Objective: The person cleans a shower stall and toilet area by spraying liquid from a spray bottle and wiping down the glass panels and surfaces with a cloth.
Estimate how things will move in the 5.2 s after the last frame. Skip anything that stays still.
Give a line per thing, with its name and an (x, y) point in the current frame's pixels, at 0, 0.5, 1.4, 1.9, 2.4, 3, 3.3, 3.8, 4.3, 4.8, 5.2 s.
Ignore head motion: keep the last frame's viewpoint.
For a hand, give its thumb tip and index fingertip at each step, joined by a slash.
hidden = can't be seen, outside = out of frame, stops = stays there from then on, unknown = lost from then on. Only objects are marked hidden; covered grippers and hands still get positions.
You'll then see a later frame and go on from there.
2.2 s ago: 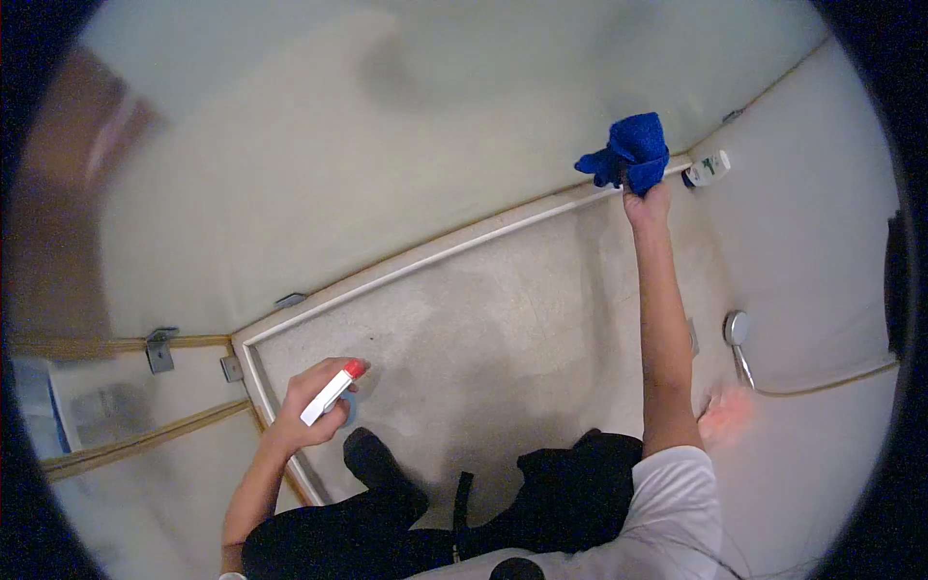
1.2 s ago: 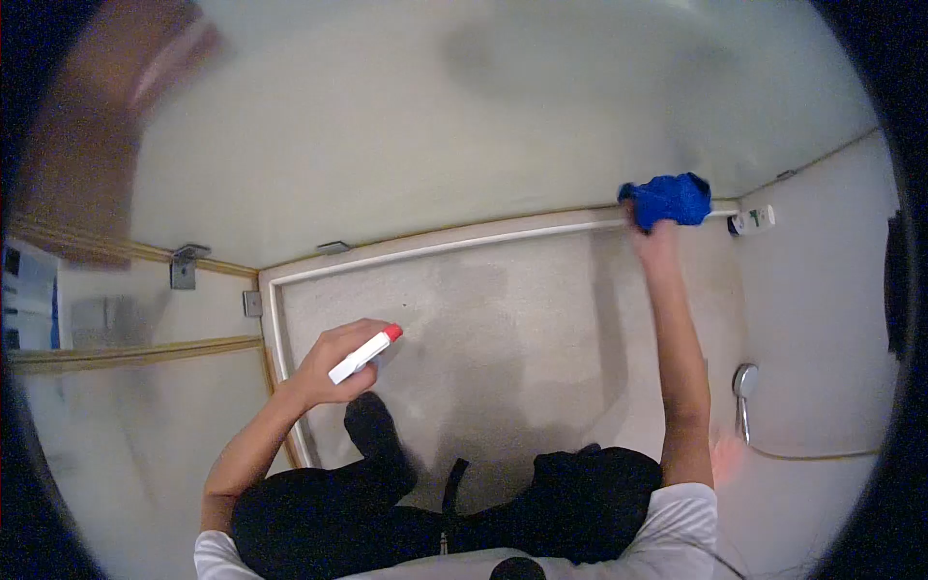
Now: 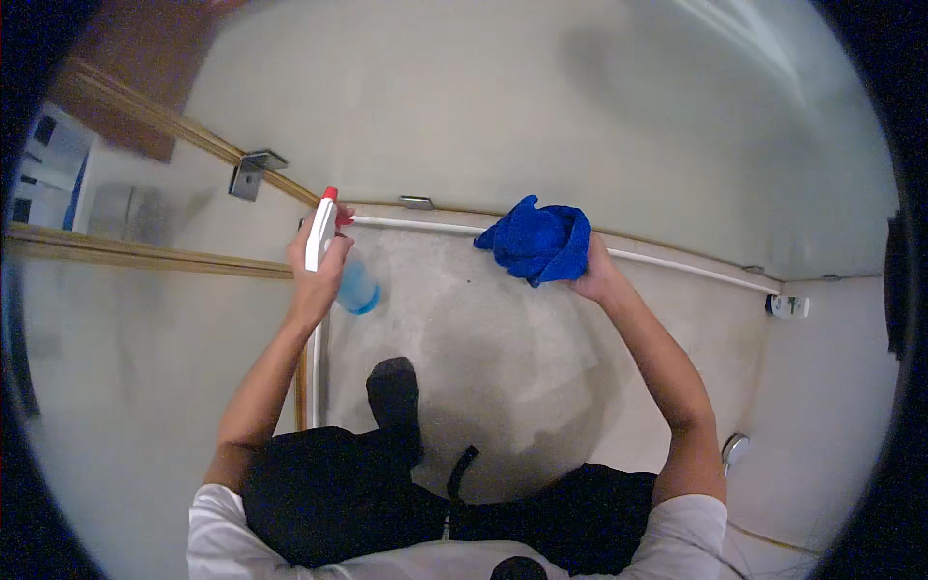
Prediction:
blue microfiber cloth: (539, 242) (406, 167) (756, 441) (819, 511) hidden hidden hidden hidden hidden hidden hidden
spray bottle with blue liquid and red-white trigger: (345, 268) (297, 245) hidden hidden hidden hidden hidden hidden hidden hidden hidden
left hand: (340, 240)/(340, 209) (284, 226)/(276, 182) unknown
right hand: (564, 219)/(535, 221) (433, 172)/(410, 162) (777, 453)/(759, 421) (833, 499)/(829, 488) unknown

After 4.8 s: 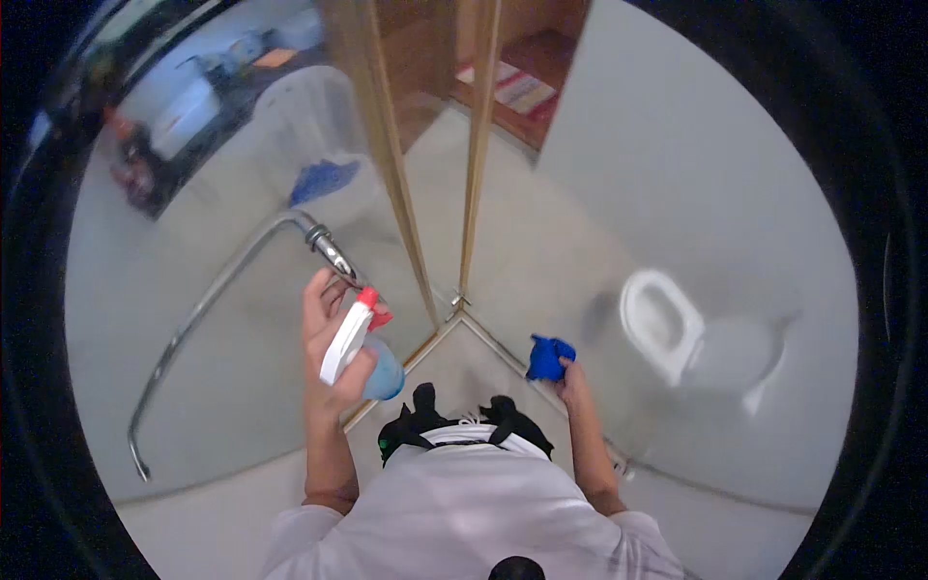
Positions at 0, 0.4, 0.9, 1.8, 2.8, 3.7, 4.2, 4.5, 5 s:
blue microfiber cloth: (548, 358) (536, 360) (497, 258) (448, 235) (310, 181) (267, 169) (240, 198) (222, 193) (213, 237)
spray bottle with blue liquid and red-white trigger: (367, 358) (411, 336) (407, 338) (418, 405) (466, 302) (353, 114) (329, 114) stops
glass shower door with chrome bar handle: (196, 312) (201, 306) (215, 238) (220, 268) (236, 224) (177, 204) (171, 227) (158, 227) (156, 282)
left hand: (370, 351)/(376, 299) (395, 320)/(375, 275) (394, 330)/(391, 279) (380, 440)/(321, 409) (494, 309)/(458, 385) (357, 106)/(368, 131) (330, 115)/(331, 137) (327, 108)/(322, 130) (329, 115)/(326, 131)
right hand: (561, 355)/(556, 346) (550, 354)/(546, 343) (513, 244)/(504, 240) (450, 241)/(450, 233) (309, 180)/(302, 171) (264, 178)/(253, 185) (234, 205)/(225, 217) (202, 201)/(200, 221) (193, 250)/(195, 265)

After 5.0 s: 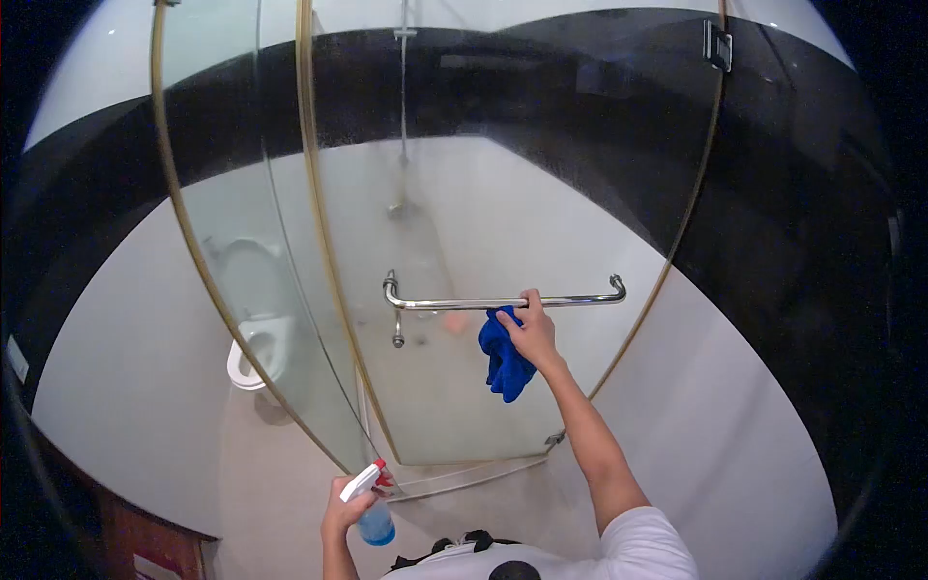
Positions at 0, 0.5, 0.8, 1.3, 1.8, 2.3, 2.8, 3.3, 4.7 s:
blue microfiber cloth: (505, 357) (539, 363) (544, 353) (585, 327) (574, 314) (669, 418) outside outside outside
spray bottle with blue liquid and red-white trigger: (371, 509) (367, 516) (366, 512) (357, 519) (343, 503) (354, 501) (296, 454) (329, 489) (275, 453)
glass shower door with chrome bar handle: (508, 268) (536, 273) (539, 274) (576, 277) (582, 432) stops
left hand: (376, 494)/(385, 474) (367, 501)/(378, 480) (362, 499)/(370, 479) (352, 505)/(350, 488) (334, 491)/(336, 469) (355, 485)/(361, 461) (296, 445)/(311, 436) (338, 477)/(350, 465) (275, 440)/(293, 429)
right hand: (499, 316)/(512, 324) (537, 321)/(545, 329) (539, 312)/(547, 314) (610, 289)/(605, 292) (575, 318)/(581, 314) (684, 421)/(696, 387) outside outside outside

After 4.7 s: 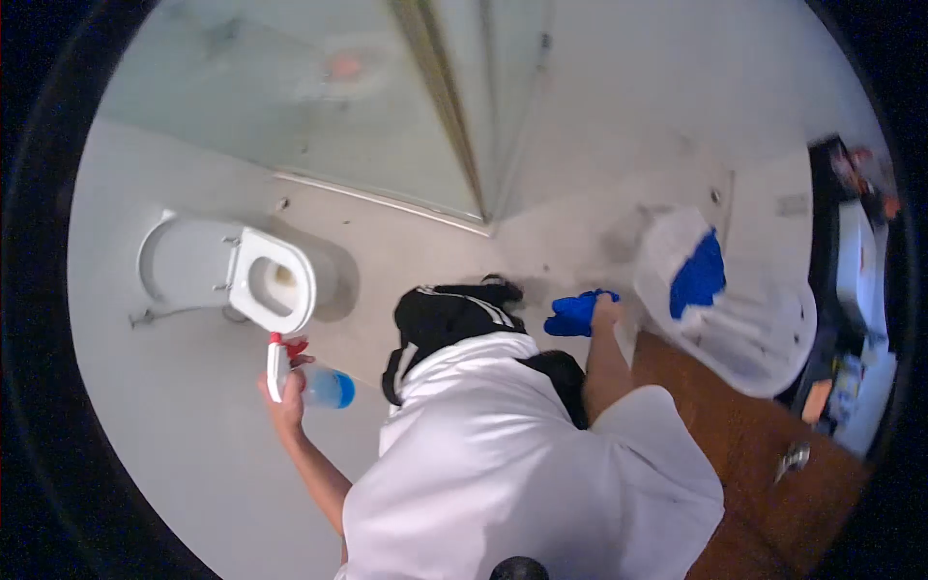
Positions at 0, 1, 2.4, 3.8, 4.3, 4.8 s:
blue microfiber cloth: (576, 313) (478, 205) (531, 229) hidden hidden (514, 302)
spray bottle with blue liquid and red-white trigger: (312, 381) (272, 387) (265, 355) hidden hidden (269, 171)
left hand: (297, 375)/(294, 343) (260, 380)/(258, 362) (238, 356)/(238, 325) unknown
right hand: (604, 292)/(607, 301) (469, 165)/(500, 150) (538, 185)/(565, 179) unknown

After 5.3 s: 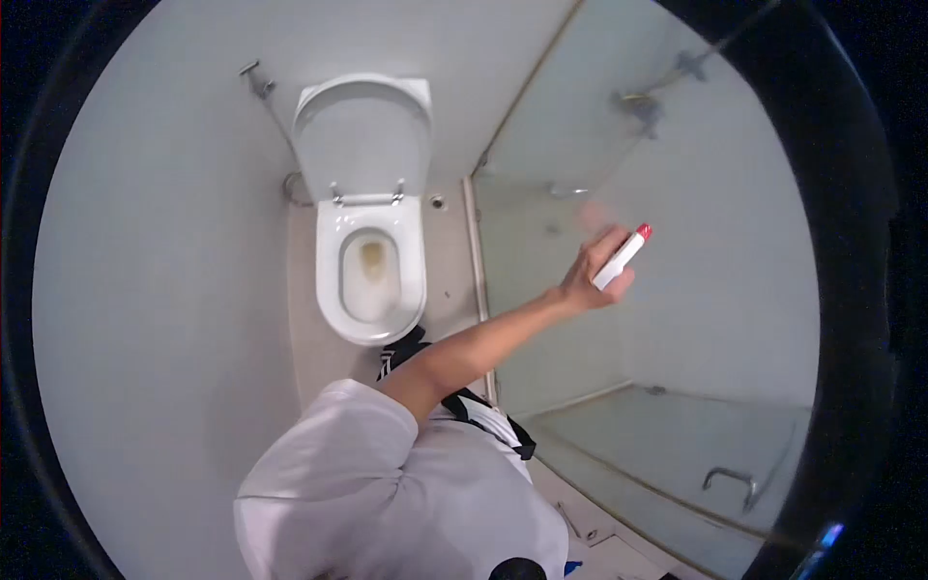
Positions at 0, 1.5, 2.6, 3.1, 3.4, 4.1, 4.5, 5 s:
blue microfiber cloth: (573, 565) (485, 494) (530, 429) (545, 415) (539, 422) (577, 409) (678, 436) (759, 523)
spray bottle with blue liquid and red-white trigger: (618, 265) (497, 216) (403, 59) stops
left hand: (624, 269)/(630, 249) (507, 198)/(508, 193) (406, 62)/(405, 46) (362, 98)/(352, 91) (360, 101)/(355, 95) (371, 60)/(365, 57) (400, 84)/(397, 81) (584, 94)/(589, 91)
right hand: (512, 488)/(519, 488) (470, 486)/(477, 489) (517, 425)/(535, 417) (532, 416)/(552, 409) (535, 416)/(556, 413) (593, 402)/(600, 395) (705, 442)/(727, 431) (786, 514)/(786, 533)

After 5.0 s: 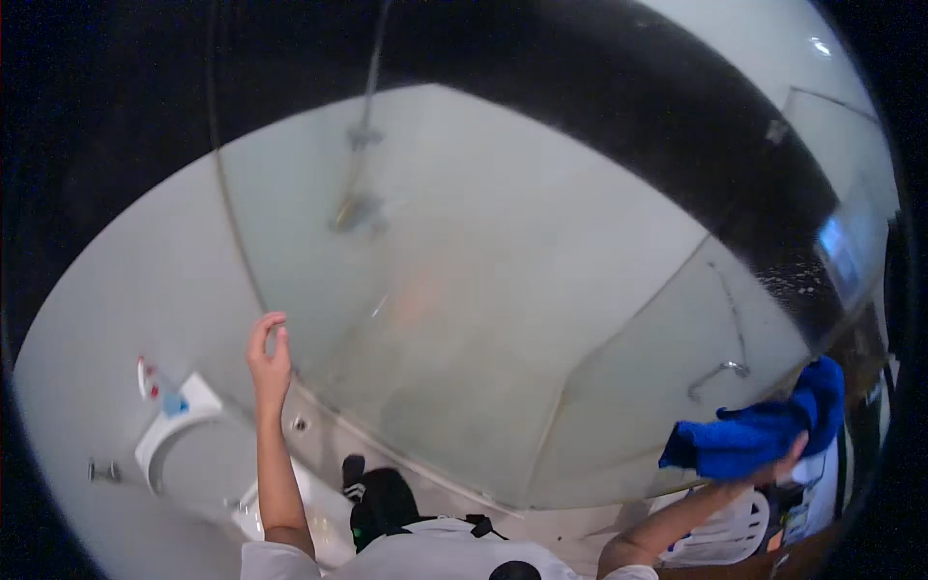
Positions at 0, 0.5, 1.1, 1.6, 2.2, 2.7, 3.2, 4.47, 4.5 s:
blue microfiber cloth: (754, 432) (358, 117) (442, 13) hidden hidden hidden hidden hidden hidden
left hand: (276, 334)/(276, 325) (227, 160)/(221, 136) (230, 140)/(222, 117) (228, 131)/(224, 112) (231, 136)/(227, 115) (241, 141)/(229, 120) (216, 146)/(214, 125) (213, 156)/(202, 122) (213, 156)/(202, 122)
right hand: (773, 407)/(791, 399) (347, 132)/(352, 115) outside unknown

